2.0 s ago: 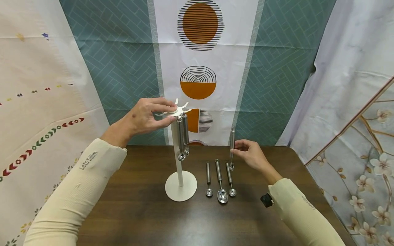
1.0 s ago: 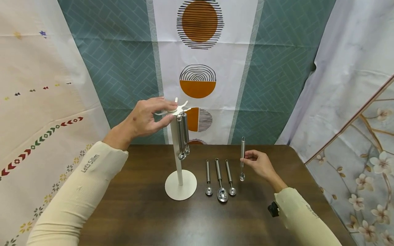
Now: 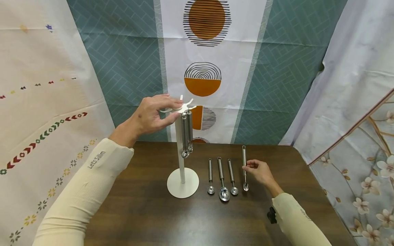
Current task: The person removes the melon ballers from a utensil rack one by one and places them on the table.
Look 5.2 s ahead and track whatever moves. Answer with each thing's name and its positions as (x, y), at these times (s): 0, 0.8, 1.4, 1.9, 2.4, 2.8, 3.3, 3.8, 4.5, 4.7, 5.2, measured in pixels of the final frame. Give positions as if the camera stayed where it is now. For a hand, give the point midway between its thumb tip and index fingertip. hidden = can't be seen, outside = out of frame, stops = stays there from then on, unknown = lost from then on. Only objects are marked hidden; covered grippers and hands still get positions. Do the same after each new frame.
steel melon baller with oval scoop: (244, 168) (245, 175) stops
right hand: (244, 166) (243, 174) (242, 176) (241, 175) (241, 175) (242, 167) (233, 147) (219, 132) (201, 127) (196, 128) (186, 133)

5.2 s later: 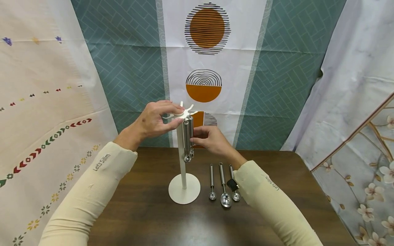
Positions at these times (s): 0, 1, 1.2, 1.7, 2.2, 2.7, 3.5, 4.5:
steel melon baller with round scoop: (191, 137) (208, 136) (212, 138) (225, 144) (237, 153) (245, 160) (253, 170) (257, 180)
right hand: (187, 137) (204, 138) (209, 140) (222, 146) (235, 154) (243, 161) (251, 170) (255, 178)

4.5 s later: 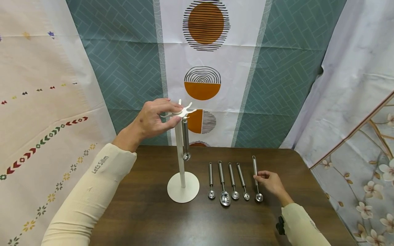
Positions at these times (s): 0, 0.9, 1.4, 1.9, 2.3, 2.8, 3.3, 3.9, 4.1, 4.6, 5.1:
right hand: (254, 177) (253, 180) (252, 180) (251, 180) (251, 180) (250, 168) (239, 162) (225, 156) (218, 153) (203, 145) (188, 141)

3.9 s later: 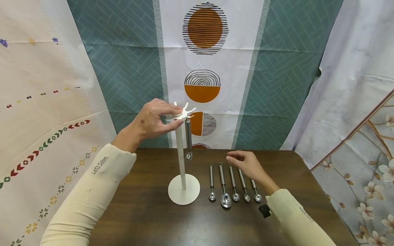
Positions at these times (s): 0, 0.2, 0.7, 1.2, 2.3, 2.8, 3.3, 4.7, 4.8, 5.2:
steel melon baller with round scoop: (188, 139) (188, 139) (188, 139) (188, 138) (203, 137) (223, 141) (238, 148) (261, 172) (262, 174) (263, 178)
right hand: (225, 157) (218, 155) (203, 146) (188, 143) (200, 145) (218, 149) (235, 156) (259, 177) (260, 178) (263, 183)

